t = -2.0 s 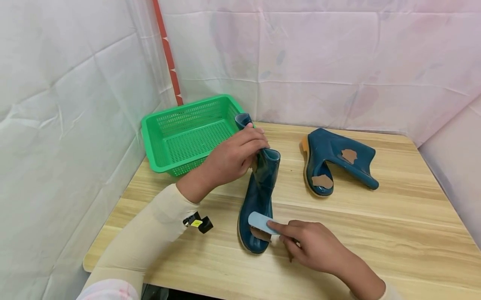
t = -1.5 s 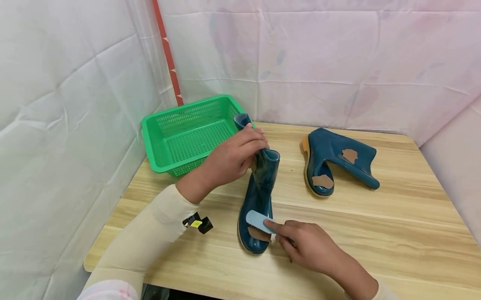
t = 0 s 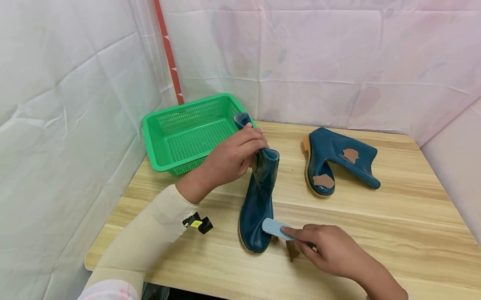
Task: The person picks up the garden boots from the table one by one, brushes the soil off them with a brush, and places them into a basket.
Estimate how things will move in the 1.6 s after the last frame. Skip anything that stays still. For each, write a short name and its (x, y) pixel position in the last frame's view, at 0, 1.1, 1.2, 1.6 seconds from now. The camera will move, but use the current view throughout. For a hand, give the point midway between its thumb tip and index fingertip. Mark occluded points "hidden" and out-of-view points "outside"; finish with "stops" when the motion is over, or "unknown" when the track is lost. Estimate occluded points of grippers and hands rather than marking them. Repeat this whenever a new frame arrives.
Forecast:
dark teal rubber boot: (259, 190) (255, 183) (256, 179) (258, 169)
light blue brush: (280, 230) (305, 206) (305, 205) (312, 199)
left hand: (267, 148) (264, 137) (261, 132) (254, 113)
right hand: (294, 240) (317, 216) (317, 216) (323, 209)

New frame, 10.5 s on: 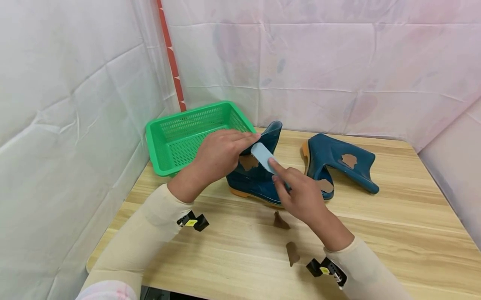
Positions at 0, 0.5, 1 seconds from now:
light blue brush: (267, 160) (263, 166) (266, 171)

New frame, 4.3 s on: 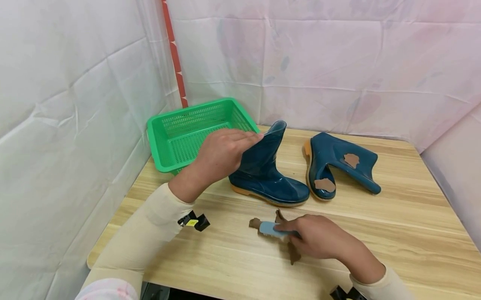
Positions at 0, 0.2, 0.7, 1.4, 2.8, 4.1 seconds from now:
light blue brush: (276, 231) (279, 237) (275, 222) (285, 208) (291, 209) (291, 212)
jagged brown soil piece: (255, 223) (258, 230) (251, 217) (275, 235) stops
left hand: (258, 138) (258, 137) (258, 138) (264, 140) (247, 137) (227, 148)
right hand: (287, 235) (290, 243) (286, 233) (296, 218) (301, 218) (301, 220)

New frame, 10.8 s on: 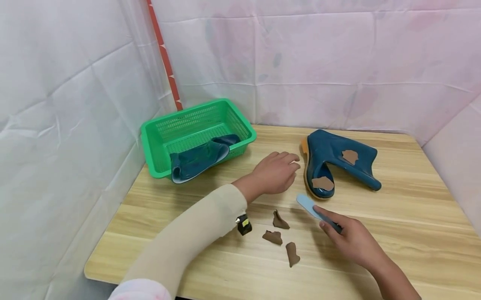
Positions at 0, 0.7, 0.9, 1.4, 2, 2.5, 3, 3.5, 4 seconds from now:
dark teal rubber boot with soil patches: (333, 153) (333, 153) (333, 152) (329, 156) (298, 159) (291, 160) (290, 158) (291, 157) (285, 150)
light blue brush: (313, 209) (310, 213) (310, 213) (311, 213) (310, 214) (312, 214) (310, 216) stops
left hand: (303, 172) (335, 176) (337, 177) (328, 173) (298, 179) (283, 182) (319, 186) (329, 179) (328, 144)
right hand: (323, 216) (321, 220) (321, 220) (321, 220) (319, 221) (322, 221) (320, 223) (318, 224) (317, 227)

